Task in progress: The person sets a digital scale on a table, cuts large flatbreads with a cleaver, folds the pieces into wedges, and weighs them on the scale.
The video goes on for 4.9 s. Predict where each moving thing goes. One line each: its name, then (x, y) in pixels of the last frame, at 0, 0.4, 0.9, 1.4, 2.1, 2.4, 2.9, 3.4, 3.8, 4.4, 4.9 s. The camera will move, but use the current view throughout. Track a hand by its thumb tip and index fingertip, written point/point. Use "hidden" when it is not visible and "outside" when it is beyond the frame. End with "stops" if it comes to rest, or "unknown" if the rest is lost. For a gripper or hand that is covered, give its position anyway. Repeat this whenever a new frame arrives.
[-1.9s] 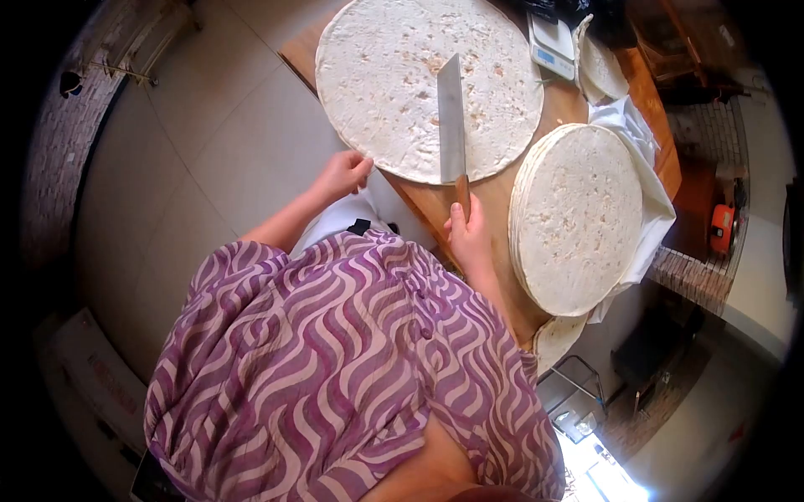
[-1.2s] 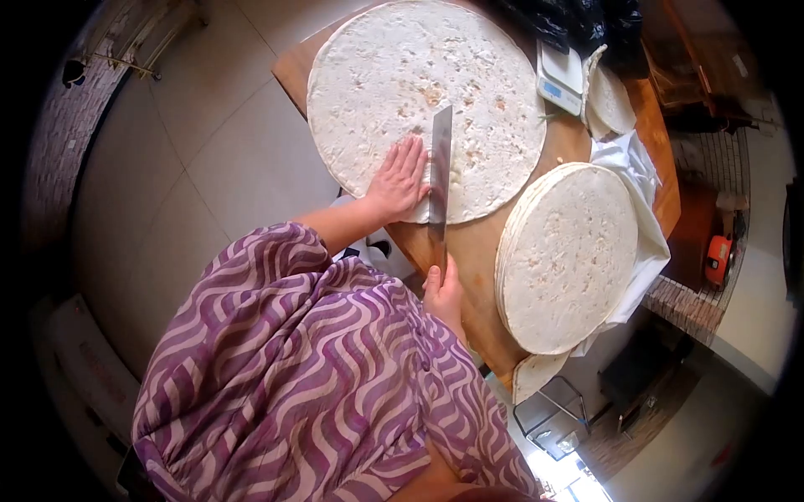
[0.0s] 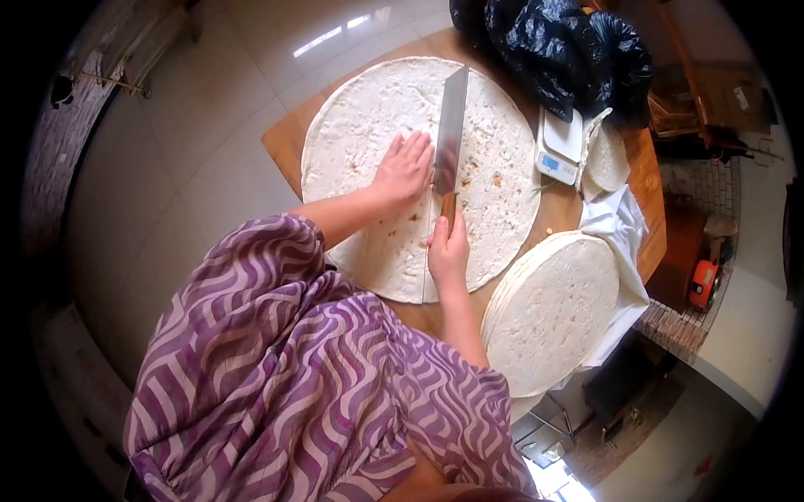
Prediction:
cleaver with wooden handle: (448, 146) (451, 106) (456, 50) (534, 224) (554, 339) stops
large brown-speckled flatbreads: (421, 179) (421, 179) (421, 179) (400, 183) (316, 164) (298, 145) (299, 109) (474, 184) (445, 183) (422, 159) (422, 158)
left hand: (430, 168)/(428, 138) (433, 117)/(430, 89) (430, 102)/(430, 73) (325, 191)/(321, 160) (255, 204)/(252, 197) (221, 168)/(221, 159) (206, 87)/(212, 82) (482, 93)/(489, 82) (411, 89)/(416, 77) (336, 103)/(325, 100) (334, 99)/(323, 96)
right hand: (442, 218)/(448, 206) (447, 171)/(453, 164) (455, 99)/(456, 103) (512, 305)/(524, 303) (517, 340)/(531, 334) (418, 165)/(432, 138) (396, 140)/(406, 147) (457, 285)/(452, 298) (463, 290)/(460, 300) (487, 255)/(485, 262) (485, 257)/(485, 263)

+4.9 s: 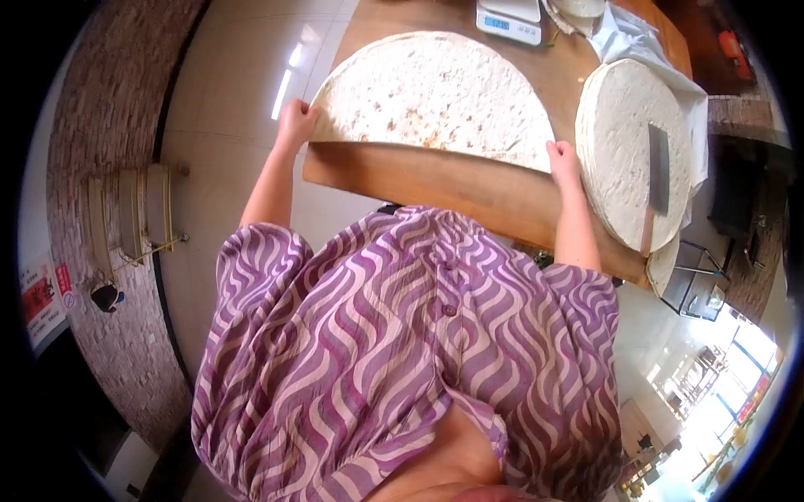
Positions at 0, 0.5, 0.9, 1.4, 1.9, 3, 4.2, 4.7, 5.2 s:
cleaver with wooden handle: (658, 181) (658, 181) (658, 181) (658, 181) (658, 181) (497, 123) (473, 131) stops
large brown-speckled flatbreads: (431, 97) (423, 98) (451, 102) (461, 102) (467, 105) (429, 103) (446, 105) stops
left hand: (317, 106)/(307, 111) (304, 128)/(302, 125) (337, 153)/(326, 140) (352, 163)/(344, 128) (352, 161)/(344, 130) (338, 164)/(334, 158) (354, 171)/(347, 158) stops
right hand: (548, 142)/(551, 147) (559, 128)/(556, 129) (566, 132)/(567, 132) (551, 154)/(565, 129) (578, 151)/(586, 133) (505, 200)/(511, 187) (486, 201)/(493, 181) (487, 203)/(493, 188) (490, 204)/(494, 188)

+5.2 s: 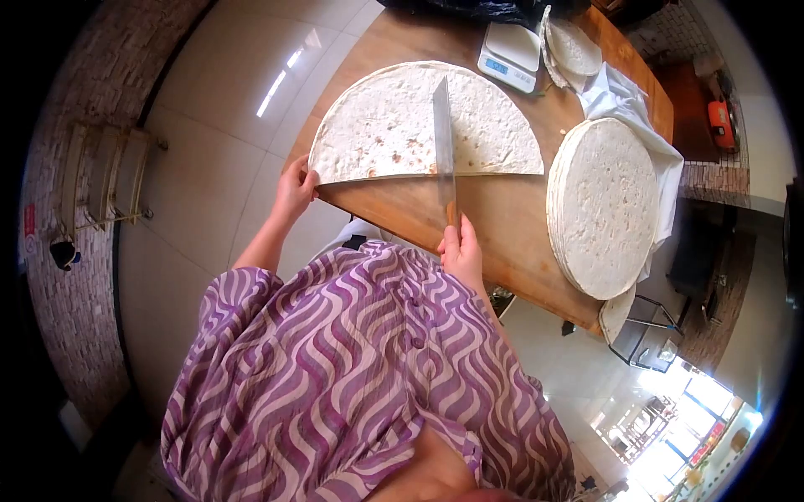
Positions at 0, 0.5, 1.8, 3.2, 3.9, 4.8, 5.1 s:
cleaver with wooden handle: (445, 153) (436, 152) (426, 103) (614, 221) (615, 234) stops
white digital scale: (509, 56) (509, 56) (509, 56) (509, 56) (509, 56) (501, 56) (499, 70)
large brown-speckled flatbreads: (422, 123) (416, 117) (416, 117) (407, 129) (490, 135) (349, 158) (340, 159)
left hand: (314, 173)/(311, 158) (402, 121)/(391, 96) (407, 80)/(403, 54) (348, 106)/(344, 90) (475, 93)/(485, 73) (279, 157)/(260, 150) (277, 166)/(259, 166)
right hand: (447, 228)/(454, 213) (439, 230)/(447, 212) (428, 151)/(429, 146) (601, 257)/(610, 263) (556, 154)/(564, 141) (509, 33)/(516, 27) (501, 37)/(509, 32)

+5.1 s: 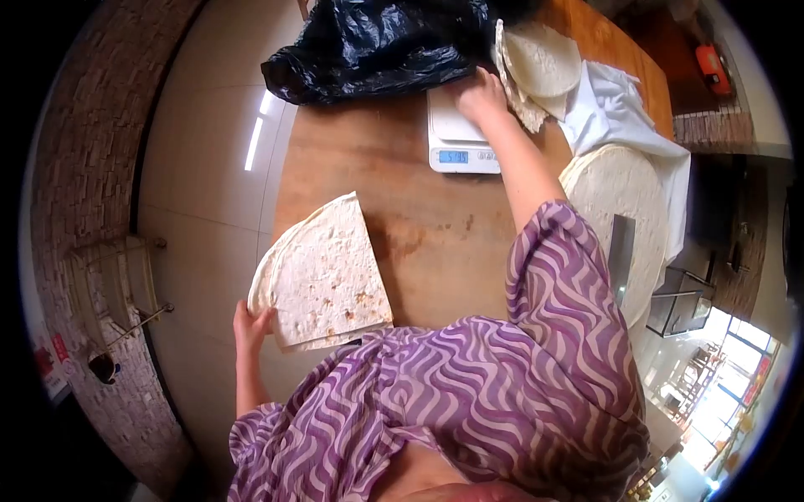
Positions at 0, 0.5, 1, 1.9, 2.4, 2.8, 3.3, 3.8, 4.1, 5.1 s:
cleaver with wooden handle: (621, 257) (621, 257) (621, 257) (571, 264) (461, 238) (464, 255) (467, 263) (435, 262) (451, 291) (451, 291)
white digital scale: (460, 129) (465, 255) (462, 267) stops
left hand: (271, 310)/(256, 312) (275, 301)/(257, 273) (280, 296)/(265, 285) (284, 300)/(268, 299) (284, 295)/(267, 294) (283, 295)/(267, 295) (282, 295)/(269, 296) (281, 295)/(270, 298) (275, 284)/(265, 287) (285, 300)/(282, 297)
right hand: (453, 89)/(462, 73) (497, 242)/(513, 223) (492, 319)/(509, 301) (554, 332)/(568, 326) (504, 286)/(518, 274) (509, 304)/(513, 293) (501, 270)/(502, 259) (472, 265)/(480, 251) (477, 288)/(479, 273) (468, 299)/(468, 280)

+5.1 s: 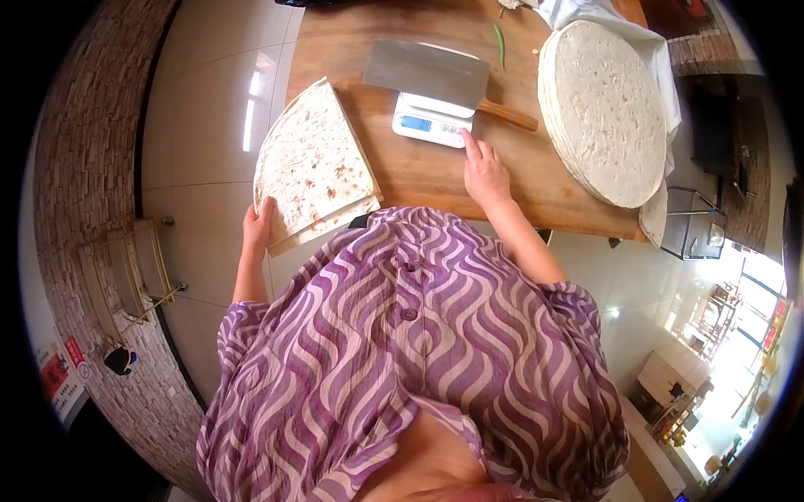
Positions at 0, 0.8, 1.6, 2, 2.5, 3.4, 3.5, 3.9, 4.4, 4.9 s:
large brown-speckled flatbreads: (314, 169) (319, 160) (319, 67) (297, 86) (341, 94) (435, 86) stops
left hand: (270, 198)/(269, 202) (274, 188)/(279, 192) (309, 130)/(312, 115) (347, 150)/(346, 140) (406, 144)/(401, 141) (312, 164)/(316, 159) (319, 160)/(323, 155) (336, 160)/(340, 156) (334, 157)/(337, 154) (346, 89)/(340, 86)
right hand: (472, 162)/(467, 135) (370, 159)/(386, 140) (388, 21)/(391, 11) (334, 29)/(330, 21) (347, 51)/(337, 48) (497, 203)/(492, 202) (493, 204)/(489, 205) (491, 202)/(487, 203) (507, 188)/(505, 187) (530, 110)/(539, 102)

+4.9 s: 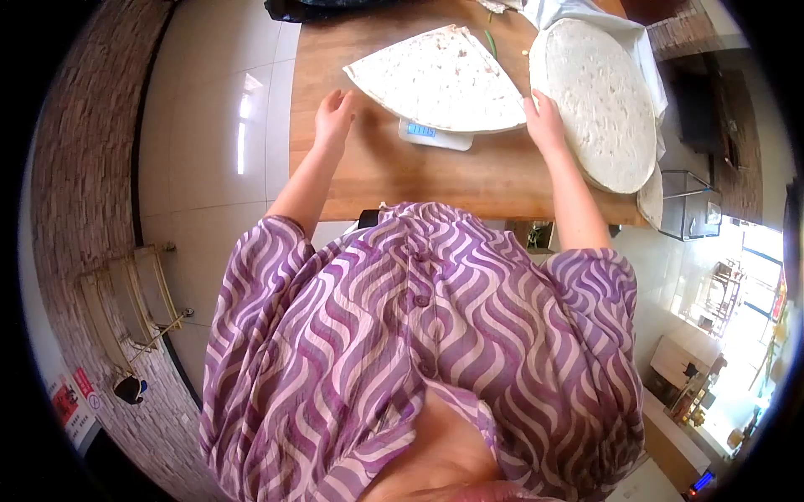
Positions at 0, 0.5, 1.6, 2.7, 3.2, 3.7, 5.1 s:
large brown-speckled flatbreads: (438, 82) (444, 80) (435, 86) (435, 86) (435, 86) (444, 68) (333, 145)
left hand: (350, 96)/(342, 94) (345, 81)/(345, 83) (345, 116)/(348, 117) (375, 135)/(378, 133) (393, 124)/(394, 113) (330, 87)/(335, 87) (275, 173)/(286, 148)
right hand: (527, 101)/(534, 92) (489, 100)/(497, 101) (519, 128)/(519, 117) (505, 283)/(506, 277) (496, 174)/(498, 164) (511, 62)/(528, 49) (407, 178)/(409, 142)

